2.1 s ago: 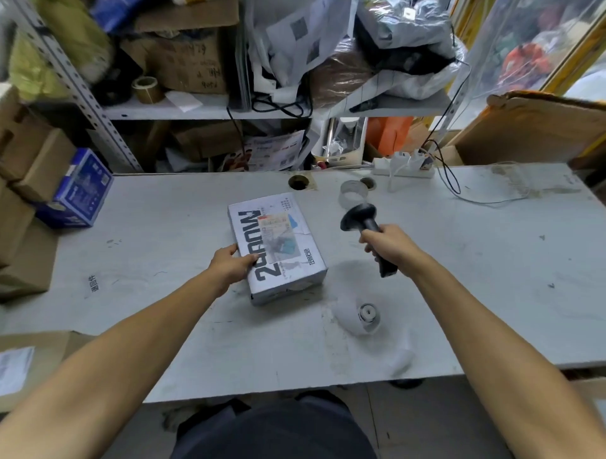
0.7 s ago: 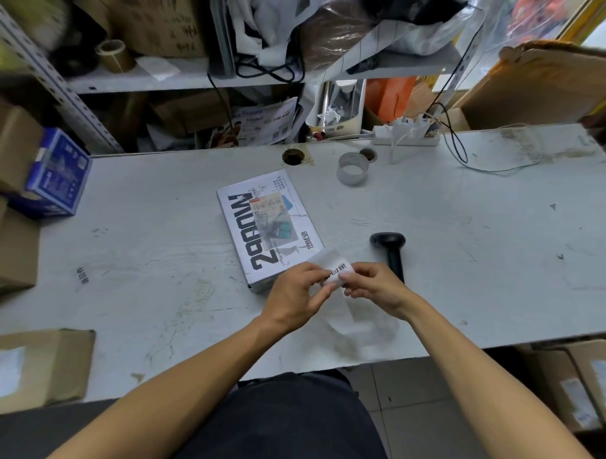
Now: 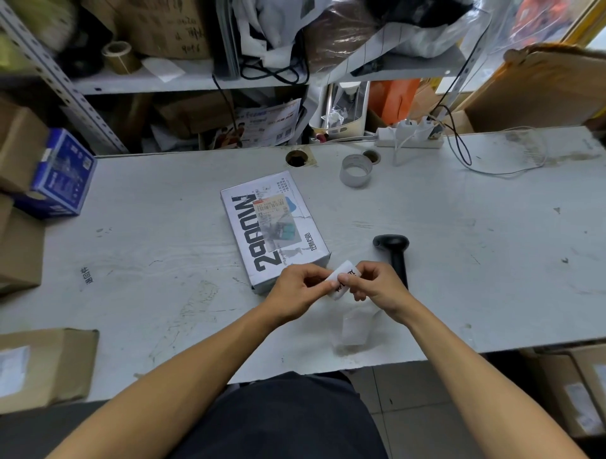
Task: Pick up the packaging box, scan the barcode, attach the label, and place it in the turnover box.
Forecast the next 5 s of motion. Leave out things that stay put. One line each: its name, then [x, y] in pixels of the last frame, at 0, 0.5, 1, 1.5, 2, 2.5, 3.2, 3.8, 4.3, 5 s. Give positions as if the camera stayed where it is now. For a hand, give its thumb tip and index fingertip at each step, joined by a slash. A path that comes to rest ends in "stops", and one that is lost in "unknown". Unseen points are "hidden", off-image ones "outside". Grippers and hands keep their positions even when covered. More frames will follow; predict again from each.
white printed 2900W packaging box: [275, 230] [275, 230] [275, 230] [268, 230] [269, 234] [325, 180] outside outside outside outside
label roll with trailing backing paper: [348, 289] [347, 296] [340, 302] [340, 302] [340, 302] [340, 302] hidden hidden hidden hidden
small white label with Chinese characters: [343, 277] [300, 239] [305, 272] [289, 238] [286, 246] [342, 207] outside outside outside outside
left hand: [337, 280]/[338, 278] [288, 238]/[288, 247] [294, 268]/[277, 273] [260, 257]/[235, 234] [255, 268]/[249, 247] [291, 225]/[291, 188] outside outside outside outside
right hand: [339, 277]/[350, 285] [344, 310]/[353, 299] [298, 268]/[283, 252] [279, 245]/[286, 209] [290, 258]/[299, 239] [356, 223]/[378, 196] outside outside outside outside

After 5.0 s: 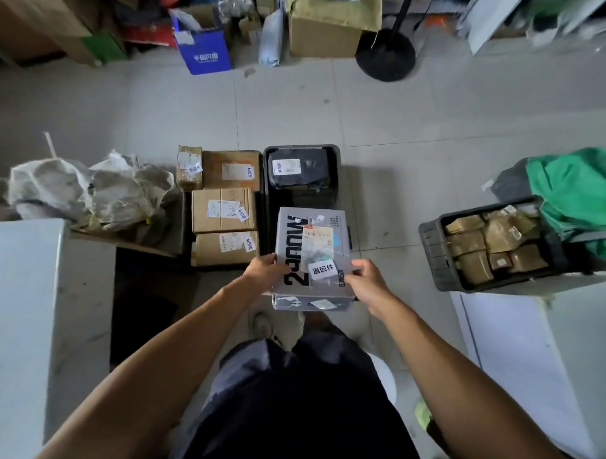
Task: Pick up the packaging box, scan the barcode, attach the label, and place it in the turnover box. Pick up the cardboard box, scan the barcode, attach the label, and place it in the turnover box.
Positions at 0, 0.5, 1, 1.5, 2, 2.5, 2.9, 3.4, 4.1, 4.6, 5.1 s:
white printed 2900W packaging box: [312, 257] [312, 211] [300, 213] [301, 207] [302, 203] [295, 201] [296, 202] [296, 202] hidden hidden hidden
small white label with Chinese characters: [323, 270] [319, 216] [306, 218] [310, 208] [313, 201] [306, 197] [306, 195] [306, 195] hidden hidden hidden
left hand: [288, 272]/[289, 268] [297, 220]/[295, 217] [290, 228]/[284, 223] [302, 227]/[300, 226] [301, 218]/[302, 216] [295, 220]/[295, 216] [292, 213]/[292, 213] [250, 189]/[249, 184] outside outside unknown
right hand: [344, 276]/[348, 264] [330, 220]/[333, 218] [316, 224]/[318, 213] [321, 206]/[316, 198] [317, 211]/[325, 207] [314, 214]/[319, 202] [330, 210]/[330, 208] [329, 184]/[326, 182] outside outside unknown

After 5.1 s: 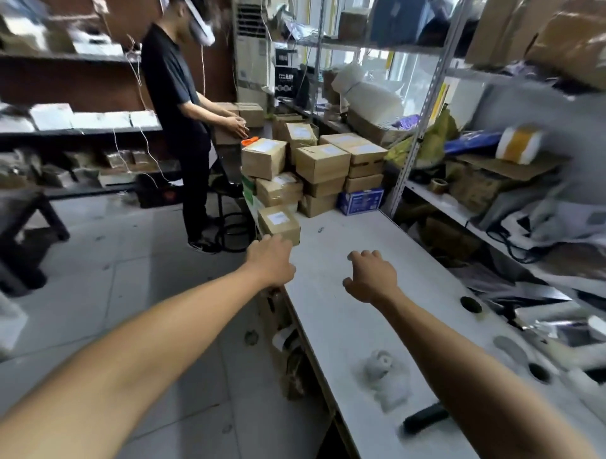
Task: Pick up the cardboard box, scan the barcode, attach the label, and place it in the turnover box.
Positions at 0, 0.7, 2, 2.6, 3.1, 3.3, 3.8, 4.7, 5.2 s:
black handheld barcode scanner: [428, 417] [428, 417] [428, 417] [428, 417] [434, 405] [445, 374] [441, 273] [447, 272] [450, 275]
cardboard box with yellow tape and square barcode label: [322, 162] [322, 162] [324, 163] [391, 266] [404, 288] [404, 284] [401, 272] [398, 275] [395, 279]
left hand: [290, 262]/[286, 249] [297, 189]/[295, 183] [303, 154]/[305, 167] [369, 263]/[372, 264] [383, 283]/[382, 280] [383, 281]/[381, 273] [384, 271]/[377, 261] [382, 272]/[375, 266] [380, 273]/[375, 272]
right hand: [346, 276]/[350, 254] [324, 199]/[332, 188] [324, 176]/[330, 182] [402, 303]/[408, 312] [419, 389]/[427, 406] [434, 360]/[436, 368] [432, 265]/[429, 269] [438, 264]/[436, 268] [443, 269]/[440, 272]

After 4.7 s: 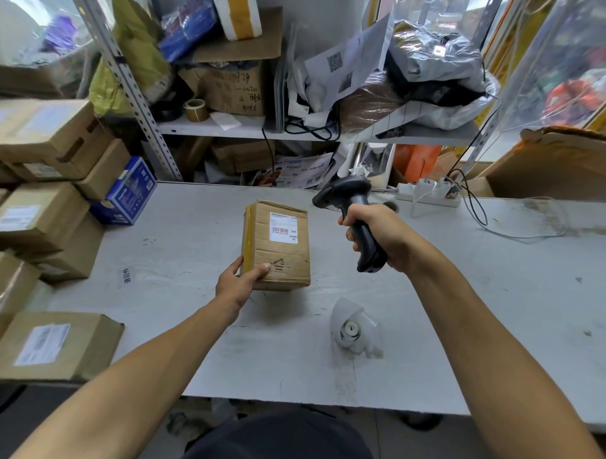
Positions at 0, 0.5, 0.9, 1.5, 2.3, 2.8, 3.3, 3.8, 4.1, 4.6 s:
black handheld barcode scanner: [356, 220] [366, 223] [399, 307] [400, 316] stops
label roll with trailing backing paper: [350, 330] [350, 330] [350, 330] [346, 329] [343, 323] [330, 326] [326, 344] stops
cardboard box with yellow tape and square barcode label: [277, 245] [280, 251] [285, 267] [284, 265] [284, 265] [284, 265] [284, 265] [279, 264] [284, 265] [368, 240]
small white label with Chinese characters: hidden hidden hidden hidden [331, 321] [298, 303] [303, 313] [287, 274] [297, 276] [373, 262]
left hand: [266, 260]/[245, 256] [265, 263]/[251, 261] [262, 279]/[242, 274] [270, 302]/[255, 298] [334, 328]/[332, 322] [286, 300]/[295, 308] [294, 303]/[273, 318] [264, 280]/[249, 272] [269, 288]/[259, 273] [336, 265]/[333, 243]
right hand: [343, 220]/[341, 224] [354, 222]/[350, 226] [390, 308]/[396, 315] [349, 341]/[335, 319] [332, 330]/[334, 328] [324, 340]/[333, 331] [317, 300]/[301, 296] [285, 274]/[296, 251] [289, 278]/[320, 255] [392, 260]/[400, 251]

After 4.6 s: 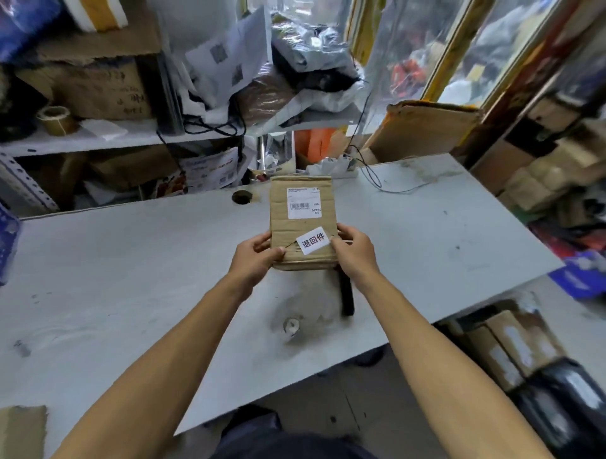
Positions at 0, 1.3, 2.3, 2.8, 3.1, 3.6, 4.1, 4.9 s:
cardboard box with yellow tape and square barcode label: [303, 222] outside outside [565, 428] [546, 429] [537, 415] [528, 416] [544, 414]
small white label with Chinese characters: [312, 240] outside outside [559, 440] [541, 442] [531, 429] [522, 427] [537, 422]
left hand: [282, 252]/[272, 233] outside outside [551, 422]/[546, 414] [537, 427]/[529, 417] [537, 420]/[548, 408] [521, 413]/[537, 414] [544, 412]/[542, 410]
right hand: [328, 234]/[331, 224] outside outside [573, 450]/[573, 451] [555, 451]/[555, 451] [536, 438]/[537, 436] [532, 436]/[531, 433] [552, 437]/[546, 434]

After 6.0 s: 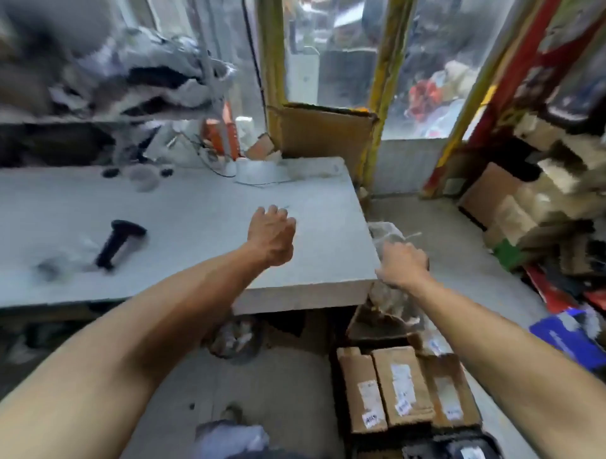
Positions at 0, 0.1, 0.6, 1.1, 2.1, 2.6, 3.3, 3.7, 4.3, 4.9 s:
black handheld barcode scanner: [117, 241] [117, 241] [117, 241] [117, 241] hidden hidden hidden hidden [120, 239] [84, 194]
cardboard box with long shipping label: hidden hidden outside outside outside outside outside outside [11, 199] [7, 200]
left hand: [285, 239]/[284, 229] [237, 232]/[231, 220] outside outside outside outside outside outside outside outside
right hand: [383, 265]/[386, 255] [335, 243]/[338, 231] [36, 229]/[38, 214] outside outside outside outside outside [99, 218]/[122, 217] [62, 189]/[66, 194]

